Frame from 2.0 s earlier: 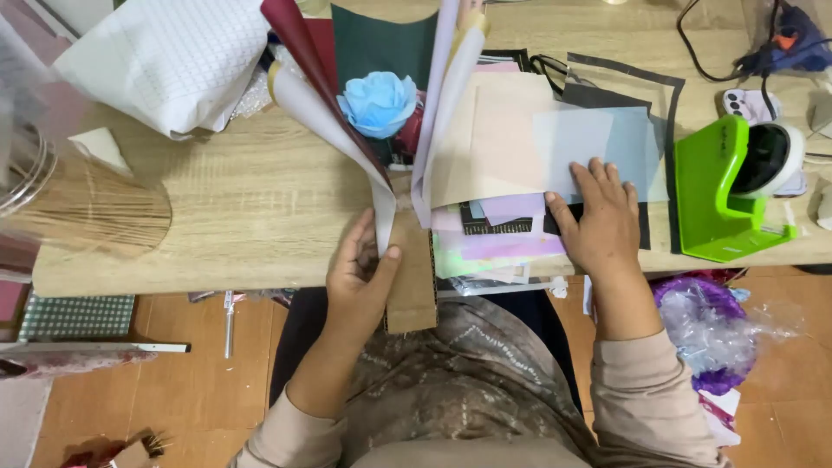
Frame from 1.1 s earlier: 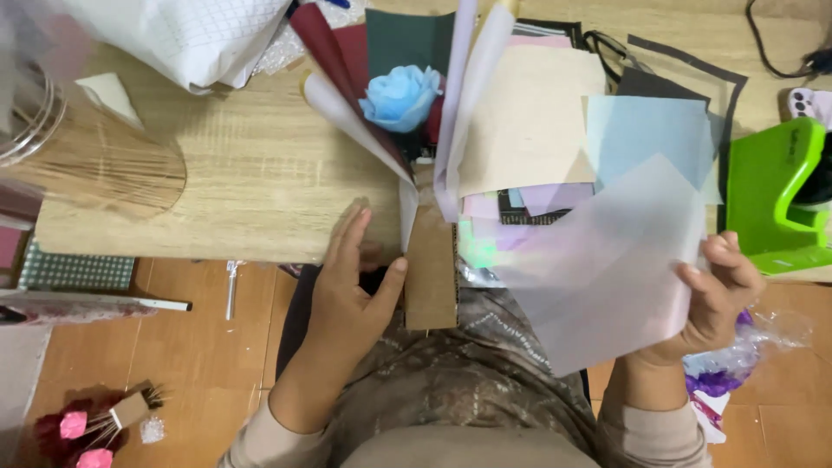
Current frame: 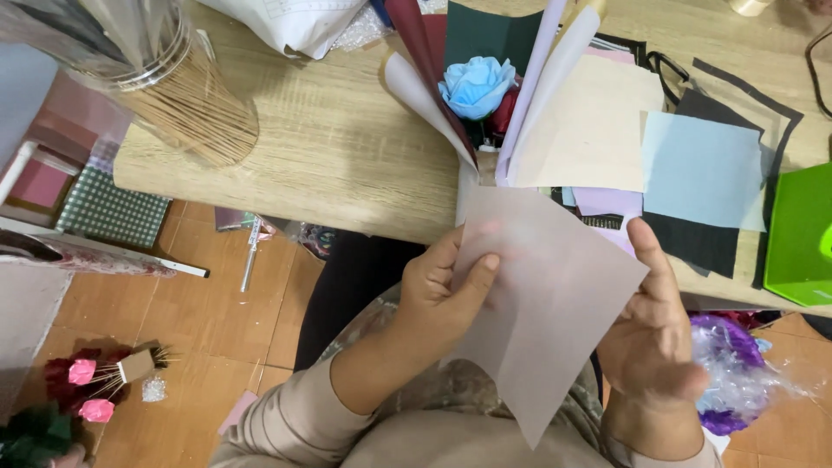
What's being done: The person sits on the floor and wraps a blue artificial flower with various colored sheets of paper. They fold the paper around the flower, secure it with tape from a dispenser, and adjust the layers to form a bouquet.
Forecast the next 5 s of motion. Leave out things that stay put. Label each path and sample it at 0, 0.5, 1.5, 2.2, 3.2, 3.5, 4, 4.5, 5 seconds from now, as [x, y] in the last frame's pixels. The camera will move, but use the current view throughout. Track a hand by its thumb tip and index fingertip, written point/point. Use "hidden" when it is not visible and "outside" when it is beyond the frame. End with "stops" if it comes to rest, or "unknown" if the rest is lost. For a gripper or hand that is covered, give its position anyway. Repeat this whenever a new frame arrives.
translucent pale pink paper sheet: [539, 296] [575, 299] [571, 315] [570, 337] [559, 361] [557, 367] [530, 343] [535, 350] [559, 292]
left hand: [493, 262]/[494, 228] [504, 269]/[531, 243] [559, 295]/[575, 271] [561, 273]/[586, 282] [559, 317]/[531, 330] [562, 319]/[532, 336] [559, 282]/[519, 299] [559, 281]/[529, 297] [564, 261]/[526, 271]
right hand: [704, 381]/[640, 227] [591, 342]/[650, 251] [579, 297]/[610, 262] [579, 297]/[576, 281] [576, 336]/[569, 326] [566, 337]/[590, 308] [558, 298]/[594, 275] [563, 286]/[564, 251] [603, 332]/[629, 225]

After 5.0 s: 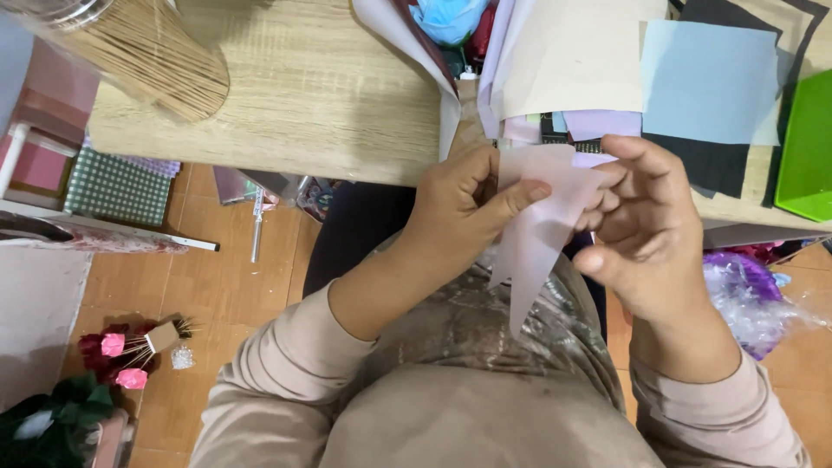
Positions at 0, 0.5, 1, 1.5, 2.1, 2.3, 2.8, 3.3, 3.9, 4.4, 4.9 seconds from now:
translucent pale pink paper sheet: [539, 221] [561, 219] [537, 267] [564, 234] [562, 288] [563, 294] [567, 291] [560, 303] [504, 264] [547, 222] [526, 298]
left hand: [541, 187]/[505, 203] [531, 183]/[531, 183] [555, 202]/[544, 214] [523, 193]/[531, 177] [527, 227]/[562, 207] [524, 231]/[565, 221] [549, 248]/[565, 232] [528, 223]/[556, 227] [553, 226]/[545, 204] [451, 180]/[502, 153] [508, 235]/[549, 218]
right hand: [585, 258]/[614, 144] [584, 206]/[604, 201] [565, 232]/[551, 213] [612, 202]/[611, 196] [562, 241]/[556, 229] [561, 241]/[550, 235] [557, 230]/[562, 228] [559, 238]/[571, 229] [564, 195]/[580, 222] [646, 174]/[656, 173] [536, 244]/[534, 238]

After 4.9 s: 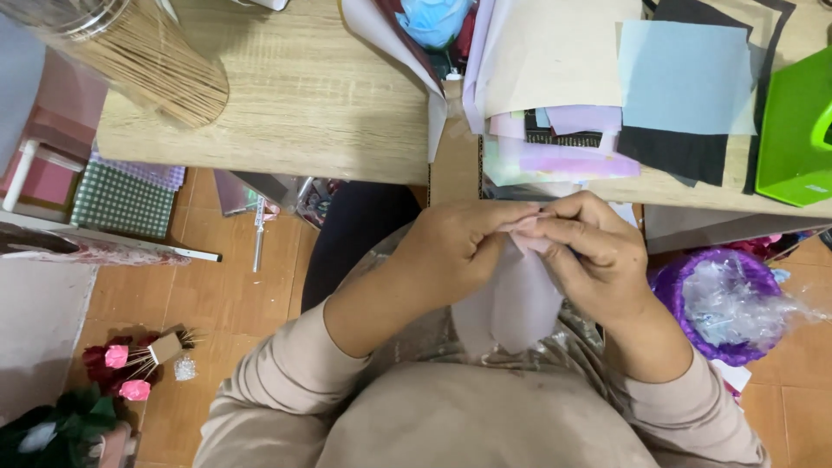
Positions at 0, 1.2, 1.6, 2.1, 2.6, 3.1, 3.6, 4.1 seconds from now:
translucent pale pink paper sheet: [516, 286] [519, 176] [521, 172] [522, 195] [508, 186] [533, 190] [523, 277] [543, 237]
left hand: [497, 225]/[535, 207] [444, 114]/[432, 73] [446, 127]/[444, 90] [481, 164]/[435, 92] [469, 157]/[455, 112] [514, 206]/[521, 189] [467, 254]/[481, 247] [432, 249]/[546, 215]
right hand: [525, 233]/[522, 228] [502, 92]/[519, 66] [498, 95]/[514, 72] [572, 126]/[582, 111] [570, 154]/[600, 101] [525, 206]/[645, 117] [529, 285]/[515, 259] [550, 248]/[553, 242]

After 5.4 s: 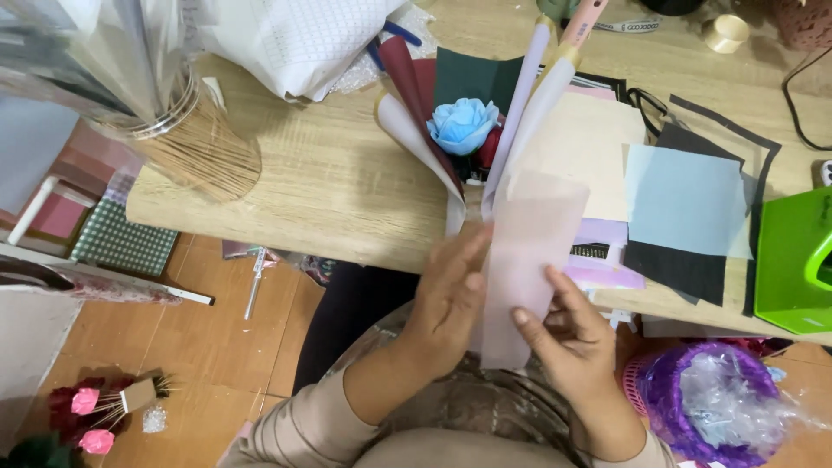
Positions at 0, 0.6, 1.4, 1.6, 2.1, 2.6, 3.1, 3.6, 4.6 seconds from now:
blue flower bouquet with paper wrap and cardboard base: [468, 169] [468, 162] [514, 178] [515, 178] [469, 144] [416, 159] stops
translucent pale pink paper sheet: [528, 264] [598, 220] [625, 213] [623, 215] [601, 212] [584, 220] [588, 212] [590, 211] [587, 224]
left hand: [473, 281]/[488, 228] [488, 280]/[424, 208] [523, 306]/[471, 240] [526, 311]/[462, 237] [461, 249]/[435, 166] [554, 354]/[575, 298] [537, 336]/[577, 290] [535, 335]/[570, 294] [535, 330]/[562, 287]
right hand: [520, 318]/[549, 271] [559, 271]/[577, 239] [539, 286]/[562, 270] [557, 292]/[601, 279] [602, 271]/[643, 237] [593, 270]/[624, 245] [564, 256]/[556, 228] [566, 247]/[582, 218] outside

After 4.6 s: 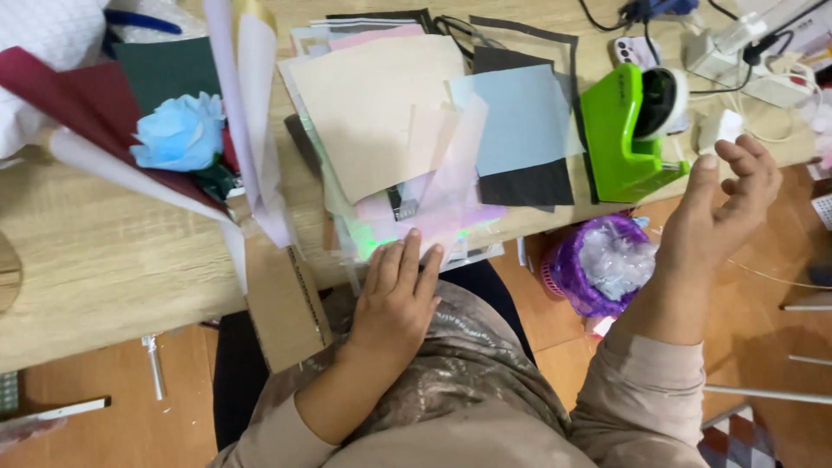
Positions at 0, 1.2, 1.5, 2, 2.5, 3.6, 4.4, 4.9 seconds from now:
translucent pale pink paper sheet: [439, 175] [442, 176] [444, 171] [444, 168] [440, 143] [443, 165] [411, 135] [414, 142]
light blue paper sheet: [511, 120] [511, 120] [511, 120] [511, 120] [511, 120] [510, 109] [539, 94] [514, 192]
black paper sheet: [525, 182] [525, 182] [525, 182] [525, 182] [525, 182] [525, 182] [510, 136] [519, 143]
piece of clear tape: hidden [666, 174] [679, 242] [475, 221] [411, 213] [424, 196] hidden hidden
left hand: [434, 295]/[439, 248] [436, 292]/[437, 249] [435, 291]/[439, 246] [440, 271]/[436, 235] [433, 267]/[435, 234] [440, 276]/[433, 234] [437, 249]/[423, 192] [487, 302]/[431, 224]
right hand: [709, 163]/[718, 150] [675, 184]/[685, 178] [653, 189]/[657, 197] [451, 217]/[444, 216] [426, 206]/[420, 213] [508, 136]/[511, 116] [565, 127]/[563, 111] [536, 266]/[539, 228]

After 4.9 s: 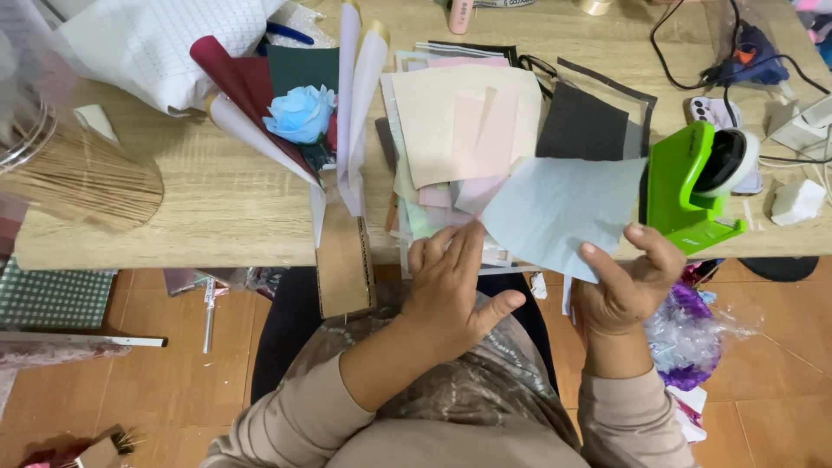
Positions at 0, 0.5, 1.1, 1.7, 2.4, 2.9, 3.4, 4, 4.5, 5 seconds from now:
light blue paper sheet: [567, 212] [563, 213] [519, 327] [524, 300] [538, 277] [533, 275] [530, 278] [539, 272] [539, 276] [505, 294]
left hand: [523, 302]/[485, 225] [497, 272]/[464, 204] [459, 280]/[494, 269] [486, 298]/[485, 251] [473, 284]/[480, 247] [498, 291]/[491, 273] [490, 288]/[491, 249] [494, 283]/[486, 251] [503, 292]/[498, 301] [483, 281]/[483, 282]
right hand: [576, 283]/[585, 250] [569, 296]/[590, 297] [560, 356]/[585, 256] [550, 279]/[596, 249] [547, 269]/[543, 246] [487, 292]/[498, 273] [526, 292]/[523, 283] [514, 283]/[546, 256] [558, 298]/[617, 231] [738, 211]/[736, 218]

